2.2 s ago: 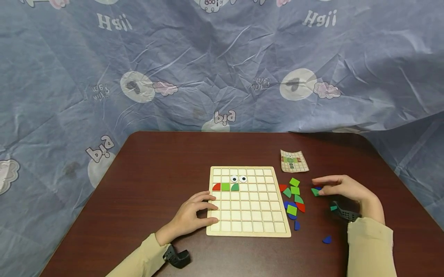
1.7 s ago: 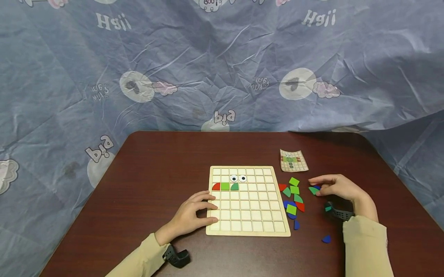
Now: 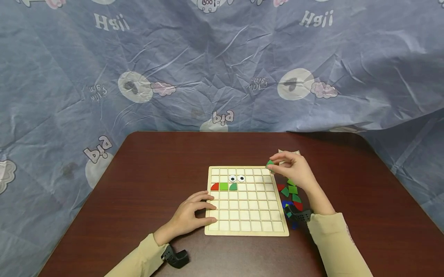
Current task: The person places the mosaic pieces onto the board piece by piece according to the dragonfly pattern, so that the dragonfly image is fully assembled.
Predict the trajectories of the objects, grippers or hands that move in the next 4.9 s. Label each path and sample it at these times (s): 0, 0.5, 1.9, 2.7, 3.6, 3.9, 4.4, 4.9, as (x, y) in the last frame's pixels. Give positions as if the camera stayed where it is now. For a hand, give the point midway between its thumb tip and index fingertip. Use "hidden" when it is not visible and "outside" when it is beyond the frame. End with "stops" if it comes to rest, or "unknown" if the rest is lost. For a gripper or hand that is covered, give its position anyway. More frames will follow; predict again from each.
dark green quarter-circle tile: (270, 164) (246, 174) (240, 187) stops
right hand: (275, 163) (252, 175) (247, 187) (251, 185) (293, 176) (296, 179) stops

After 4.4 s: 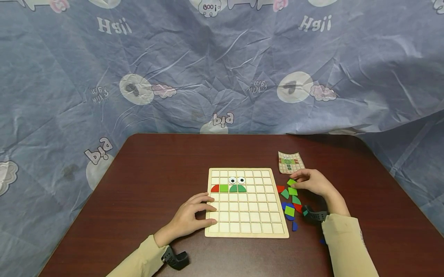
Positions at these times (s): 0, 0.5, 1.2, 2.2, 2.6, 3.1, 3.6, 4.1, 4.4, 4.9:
lime green square tile: (292, 183) (293, 182) (280, 174) (252, 186) stops
right hand: (296, 181) (296, 182) (285, 172) (260, 183) (258, 186) (258, 186) (262, 183) (292, 170) (306, 171) (312, 177)

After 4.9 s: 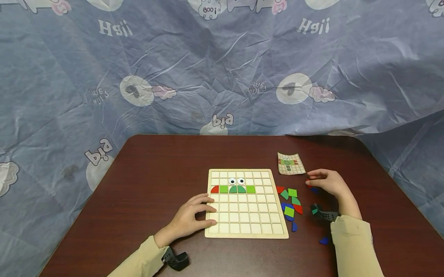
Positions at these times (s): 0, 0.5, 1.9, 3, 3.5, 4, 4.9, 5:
red quarter-circle tile: (310, 184) (310, 182) (263, 184) (259, 190) stops
right hand: (311, 178) (311, 181) (271, 184) (270, 186) (286, 181) (298, 183) (297, 192) (296, 192)

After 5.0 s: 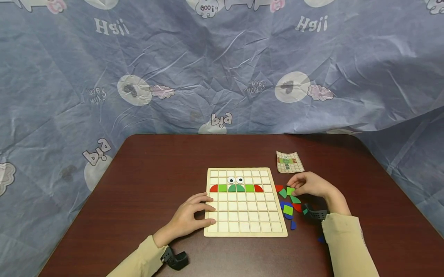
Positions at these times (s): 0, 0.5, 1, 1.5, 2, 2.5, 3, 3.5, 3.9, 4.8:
lime green square tile: (291, 191) (282, 184) (258, 188) (252, 195) stops
right hand: (295, 191) (287, 182) (266, 184) (258, 190) (257, 193) (258, 192) (276, 180) (284, 183) stops

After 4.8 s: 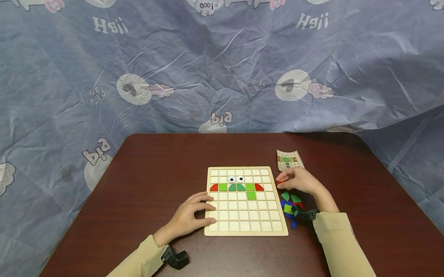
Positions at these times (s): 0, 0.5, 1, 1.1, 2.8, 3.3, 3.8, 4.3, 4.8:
red quarter-circle tile: (280, 182) (277, 175) (273, 175) (274, 177) (261, 195) stops
right hand: (282, 184) (276, 179) (273, 176) (273, 177) (266, 194) (267, 195) (285, 190) (289, 193) (288, 196)

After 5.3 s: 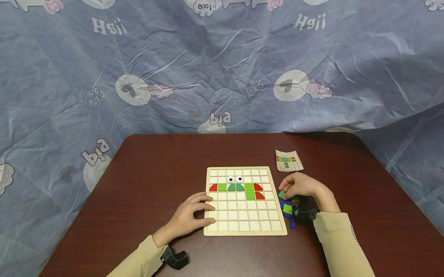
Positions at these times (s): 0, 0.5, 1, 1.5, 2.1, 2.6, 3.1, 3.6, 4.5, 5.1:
dark green quarter-circle tile: (282, 195) (283, 195) (283, 198) (263, 184) (244, 191) (240, 195) stops
right hand: (286, 195) (287, 196) (289, 196) (270, 181) (251, 187) (248, 192) (250, 187) (287, 175) (299, 197) (299, 195)

